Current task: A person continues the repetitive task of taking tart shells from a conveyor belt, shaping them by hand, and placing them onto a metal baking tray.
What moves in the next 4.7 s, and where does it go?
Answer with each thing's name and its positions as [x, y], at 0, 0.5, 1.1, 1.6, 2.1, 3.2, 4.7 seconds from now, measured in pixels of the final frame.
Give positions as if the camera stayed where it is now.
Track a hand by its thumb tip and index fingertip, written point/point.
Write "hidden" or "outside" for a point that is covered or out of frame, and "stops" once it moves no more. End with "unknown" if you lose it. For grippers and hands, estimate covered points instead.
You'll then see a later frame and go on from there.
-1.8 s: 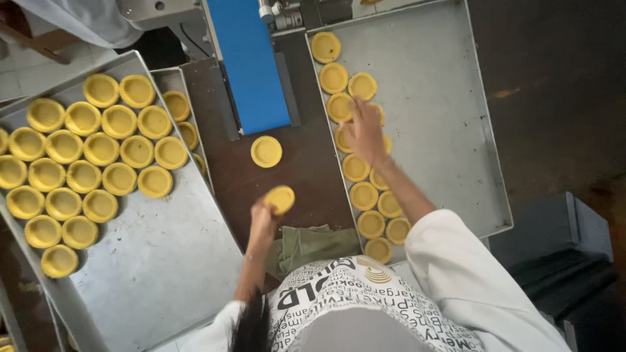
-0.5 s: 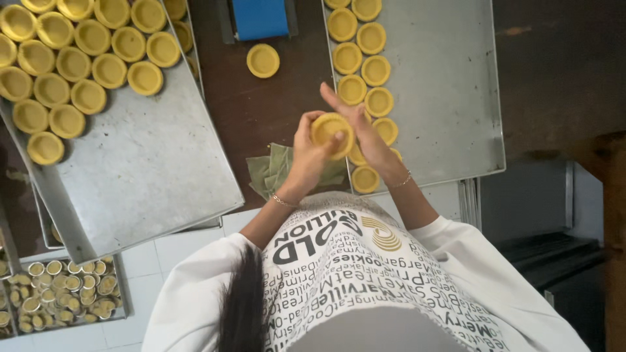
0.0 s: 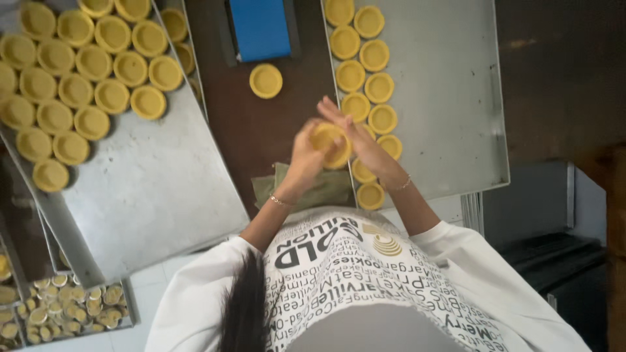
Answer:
yellow tart shell: [331, 145] [354, 67] outside outside stops
yellow tart shell: [266, 81] [266, 81] [295, 153] [347, 166] [361, 180] [435, 173] [421, 188]
yellow tart shell: hidden [258, 81] [258, 81] [258, 81] [258, 81] [258, 81] [363, 203]
left hand: [343, 146]/[335, 128] [269, 87]/[247, 91] [293, 161]/[294, 154] [359, 178]/[363, 138] [362, 173]/[360, 155] [255, 98]/[236, 100] [377, 207]/[369, 181]
right hand: [348, 122]/[319, 112] [367, 27]/[347, 34] [344, 7]/outside [350, 131]/[342, 86] [347, 185]/[359, 133] [452, 155]/[448, 158] [387, 171]/[357, 143]

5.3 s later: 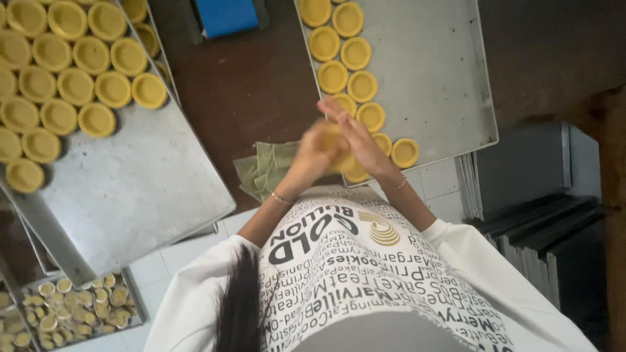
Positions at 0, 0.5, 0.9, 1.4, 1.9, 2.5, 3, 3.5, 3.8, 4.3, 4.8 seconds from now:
yellow tart shell: [334, 147] [407, 118] [409, 113] [398, 122] stops
yellow tart shell: hidden hidden hidden outside [230, 48] [303, 125] [315, 137] [323, 138] [329, 139] [399, 88] [390, 91]
yellow tart shell: hidden hidden hidden hidden hidden hidden hidden [224, 22] [224, 22] [224, 22] [270, 95]
left hand: [345, 150]/[344, 131] [279, 106]/[277, 99] [255, 105]/[254, 100] [231, 37]/[230, 45] [229, 39]/[222, 41] [319, 128]/[307, 104] [332, 144]/[322, 119] [336, 143]/[331, 124] [345, 150]/[345, 122] [221, 57]/[202, 70] [266, 117]/[263, 101]
right hand: [342, 118]/[318, 110] [425, 93]/[413, 99] [404, 120]/[412, 116] [377, 147]/[388, 132] [366, 139]/[370, 124] [311, 127]/[292, 84] [331, 111]/[300, 101] [323, 102]/[296, 97] [309, 90]/[288, 93] [425, 60]/[409, 67] [341, 131]/[355, 108]

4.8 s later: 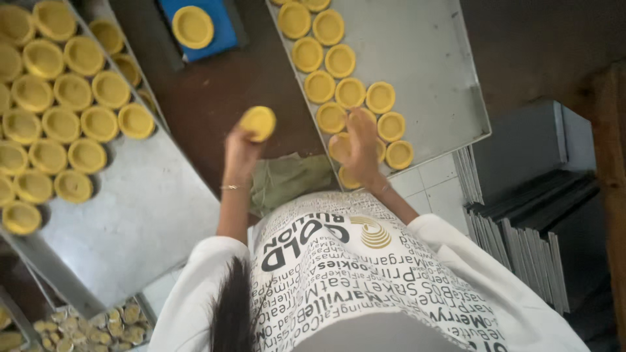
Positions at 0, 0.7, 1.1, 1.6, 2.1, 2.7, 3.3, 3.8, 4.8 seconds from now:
yellow tart shell: [257, 123] [325, 194] [330, 200] [316, 164] [380, 51] [367, 66] stops
yellow tart shell: [193, 27] [193, 27] [193, 27] [193, 27] [193, 27] [279, 141] [318, 159] [320, 163] [372, 7]
left hand: [257, 135]/[252, 118] [339, 181]/[321, 155] [351, 195]/[343, 170] [332, 166]/[325, 135] [221, 73]/[199, 85] [286, 147]/[279, 135] [327, 160]/[323, 145] [326, 166]/[325, 147] [263, 129]/[255, 118]
right hand: [333, 143]/[345, 119] [353, 159]/[307, 137] [323, 156]/[299, 147] [289, 149]/[281, 117] [402, 17]/[383, 30] [294, 167]/[300, 120] [303, 174]/[310, 126] [294, 160]/[291, 136] [350, 38]/[360, 14]

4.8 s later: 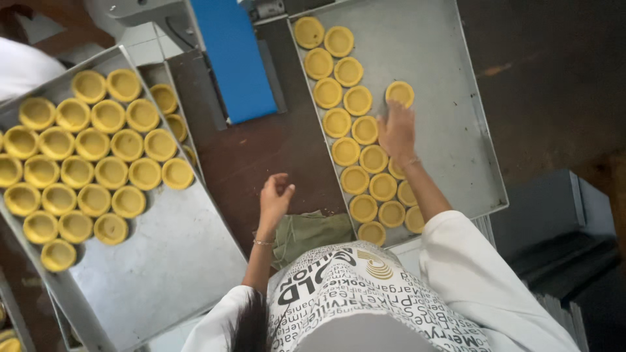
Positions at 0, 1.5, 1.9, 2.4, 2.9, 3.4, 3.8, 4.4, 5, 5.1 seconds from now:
yellow tart shell: [399, 95] [388, 109] stops
yellow tart shell: hidden hidden hidden hidden hidden [214, 48] [230, 84] [297, 191] [363, 267] [373, 276]
left hand: [292, 191]/[285, 180] [318, 243]/[317, 239] [271, 138]/[261, 134] [249, 118]/[252, 120] [255, 125]/[254, 124] [251, 124]/[249, 125] [221, 90]/[238, 119] [305, 185]/[300, 177] [368, 269]/[378, 254] [389, 280]/[385, 253]
right hand: [378, 118]/[388, 99] [323, 262]/[316, 233] [325, 255]/[319, 235] [322, 255]/[319, 236] [319, 258]/[317, 237] [315, 259]/[314, 237] [307, 256]/[308, 238] [295, 262]/[283, 232] [378, 264]/[343, 221] [384, 251]/[348, 214]

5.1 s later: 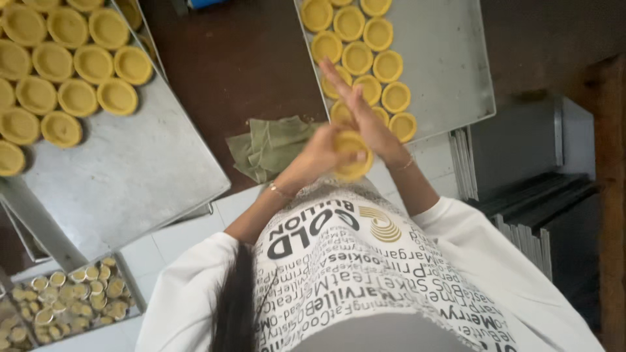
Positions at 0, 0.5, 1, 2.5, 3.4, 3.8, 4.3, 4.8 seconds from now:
yellow tart shell: [350, 155] [341, 121] [353, 137] [423, 106] stops
yellow tart shell: hidden hidden hidden [288, 70] [349, 126] [410, 108] [444, 126] [456, 111]
left hand: [367, 161]/[365, 138] [352, 129]/[338, 97] [340, 120]/[323, 81] [293, 73]/[290, 61] [364, 136]/[358, 112] [426, 111]/[410, 88] [450, 132]/[456, 107] [331, 88]/[322, 82]
right hand: [360, 95]/[322, 71] [367, 81]/[327, 70] [366, 98]/[339, 106] [284, 147]/[273, 120] [397, 95]/[355, 69] [474, 69]/[424, 66] [476, 67]/[431, 81] [480, 91]/[464, 95]

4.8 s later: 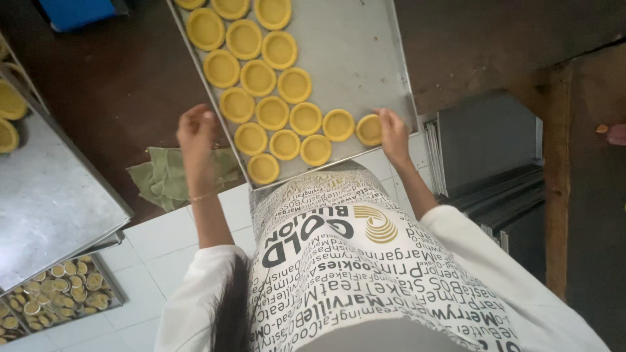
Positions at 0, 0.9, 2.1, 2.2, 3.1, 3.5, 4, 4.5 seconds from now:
yellow tart shell: hidden [73, 28] [318, 157] [316, 132] [328, 91] [315, 96] stops
yellow tart shell: hidden hidden [57, 55] [57, 55] [57, 55] [57, 55] [136, 135] [215, 194]
left hand: [210, 119]/[204, 112] [68, 30]/[55, 43] [339, 167]/[337, 139] [325, 134]/[314, 115] [190, 133]/[189, 126] [91, 87]/[69, 89] [170, 137]/[181, 122] [269, 182]/[267, 152]
right hand: [383, 115]/[374, 116] [260, 167]/[267, 153] [333, 110]/[295, 85] [342, 112]/[307, 90] [331, 54]/[322, 61] [293, 120]/[306, 104] [174, 179]/[168, 160] [247, 138]/[228, 110]

